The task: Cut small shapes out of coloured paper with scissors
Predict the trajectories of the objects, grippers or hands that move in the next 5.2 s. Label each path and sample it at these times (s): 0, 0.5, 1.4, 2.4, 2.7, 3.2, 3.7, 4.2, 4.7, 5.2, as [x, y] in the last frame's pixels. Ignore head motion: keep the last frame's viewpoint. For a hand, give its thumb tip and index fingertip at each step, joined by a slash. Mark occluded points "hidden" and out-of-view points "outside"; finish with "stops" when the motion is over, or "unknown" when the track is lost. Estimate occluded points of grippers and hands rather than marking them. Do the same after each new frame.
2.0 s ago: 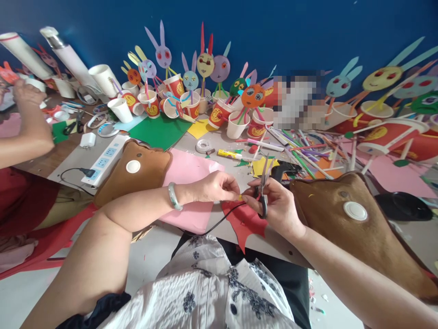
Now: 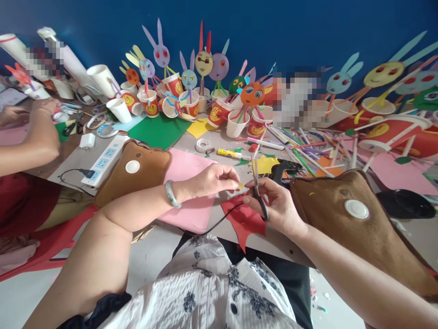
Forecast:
black-handled scissors: [258, 191] [250, 197] [250, 197] [250, 193] [250, 194] [250, 194] [249, 194] [257, 189] [261, 189] [252, 187]
small yellow paper piece: [240, 186] [236, 179] [237, 179] [238, 181] [237, 181] [237, 181] [237, 181] [238, 176] [241, 195] hidden
left hand: [240, 187]/[238, 186] [236, 177]/[234, 176] [235, 178]/[235, 178] [239, 176]/[232, 171] [240, 176]/[232, 173] [239, 177]/[232, 173] [239, 177]/[233, 173] [239, 176]/[233, 175] [239, 198]/[239, 198] [219, 177]/[221, 182]
right hand: [238, 201]/[246, 188] [235, 204]/[242, 198] [234, 205]/[243, 202] [236, 201]/[243, 196] [236, 202]/[243, 198] [235, 202]/[243, 198] [235, 202]/[242, 198] [239, 198]/[248, 191] [243, 195]/[248, 186] [240, 188]/[244, 181]

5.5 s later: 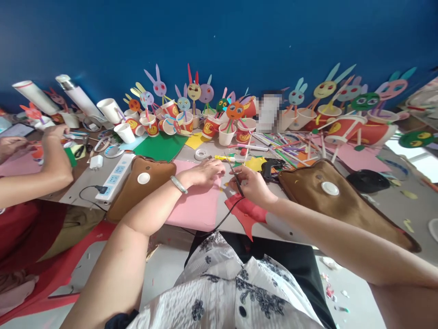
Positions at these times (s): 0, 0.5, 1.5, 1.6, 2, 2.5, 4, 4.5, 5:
black-handled scissors: [237, 180] [233, 180] [235, 208] [235, 208] [225, 207] [229, 209] [280, 159] [278, 159] [274, 162]
pink paper sheet: [196, 196] [195, 195] [185, 196] [186, 196] [185, 194] [185, 194] [191, 194] stops
left hand: [219, 179]/[222, 178] [213, 172]/[221, 170] [197, 169]/[200, 172] stops
right hand: [229, 183]/[230, 176] [226, 183]/[227, 175] [236, 212]/[223, 196] [237, 210]/[224, 195] [233, 212]/[223, 206] [229, 207]/[216, 194] [276, 163]/[275, 160] [273, 165]/[271, 160] [270, 167]/[269, 162]

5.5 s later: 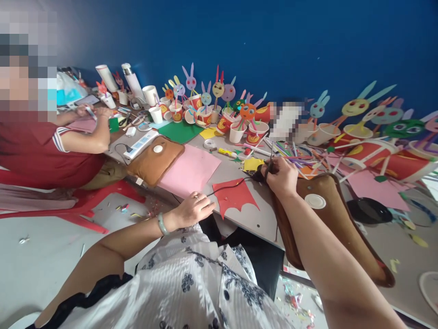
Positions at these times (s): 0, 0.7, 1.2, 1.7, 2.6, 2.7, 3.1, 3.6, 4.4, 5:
left hand: [211, 210]/[215, 205] [209, 188]/[212, 191] [196, 168]/[194, 174] [201, 179]/[201, 182] [206, 193]/[213, 177] [207, 198]/[213, 178] [208, 200]/[213, 178] [210, 186]/[207, 185] [232, 202]/[235, 185] [237, 170]/[235, 172]

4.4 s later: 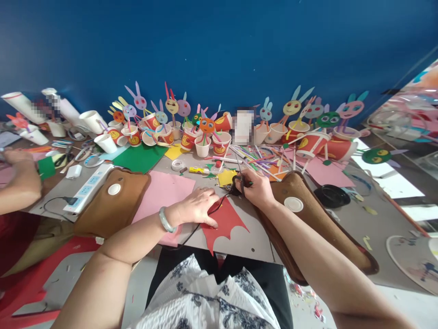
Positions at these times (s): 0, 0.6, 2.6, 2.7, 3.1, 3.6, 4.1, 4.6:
black-handled scissors: [241, 178] [247, 180] [287, 151] [289, 147] [292, 133] [242, 197] [232, 195] [229, 193]
red paper with scalloped edge: [222, 221] [217, 213] [212, 199] [211, 199] [207, 196] [199, 189] [181, 179] [185, 182]
orange paper sheet: [275, 173] [275, 173] [275, 173] [278, 162] [278, 142] [236, 225] [225, 229] [225, 229]
left hand: [218, 228]/[215, 206] [213, 188]/[211, 190] [211, 189]/[211, 187] [211, 189]/[211, 187] [207, 184]/[206, 184] [198, 177]/[199, 176] [212, 190]/[211, 190] [208, 201]/[210, 201]
right hand: [238, 179]/[238, 177] [243, 177]/[244, 175] [283, 154]/[285, 150] [288, 150]/[287, 145] [287, 140]/[293, 128] [243, 218]/[243, 198] [239, 202]/[235, 198] [234, 200]/[234, 192]

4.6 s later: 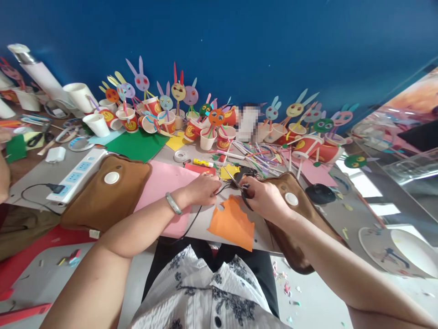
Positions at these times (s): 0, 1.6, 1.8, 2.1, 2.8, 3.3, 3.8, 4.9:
black-handled scissors: [241, 188] [279, 175] stops
orange paper sheet: [233, 223] [230, 215] [229, 215] [233, 213] stops
left hand: [213, 195]/[215, 195] [219, 214]/[211, 213] [219, 212]/[211, 211] [222, 216]/[217, 213] [214, 196]/[223, 194] [211, 190]/[218, 191] [217, 180]/[218, 182] [228, 213]/[224, 214]
right hand: [240, 195]/[240, 187] [279, 177]/[280, 172] unknown

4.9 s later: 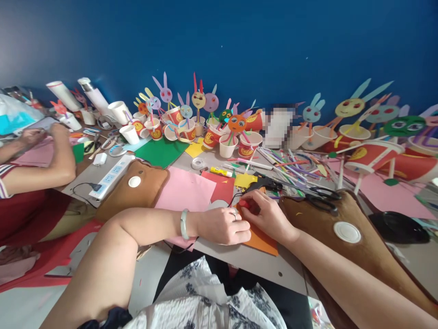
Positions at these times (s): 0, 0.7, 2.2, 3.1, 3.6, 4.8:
pink paper sheet: [185, 199] [185, 199] [174, 212] [183, 200] stops
orange paper sheet: [259, 234] [259, 234] [259, 234] [259, 234] [254, 229] [314, 162]
left hand: [243, 232]/[240, 233] [243, 235]/[239, 232] [199, 187]/[201, 198] [236, 231]/[230, 223] [235, 232]/[226, 223] [228, 205]/[232, 207]
right hand: [243, 205]/[243, 204] [242, 204]/[242, 204] [244, 206]/[242, 203] [247, 209]/[241, 203] [250, 206]/[247, 202] [329, 178]/[329, 185]

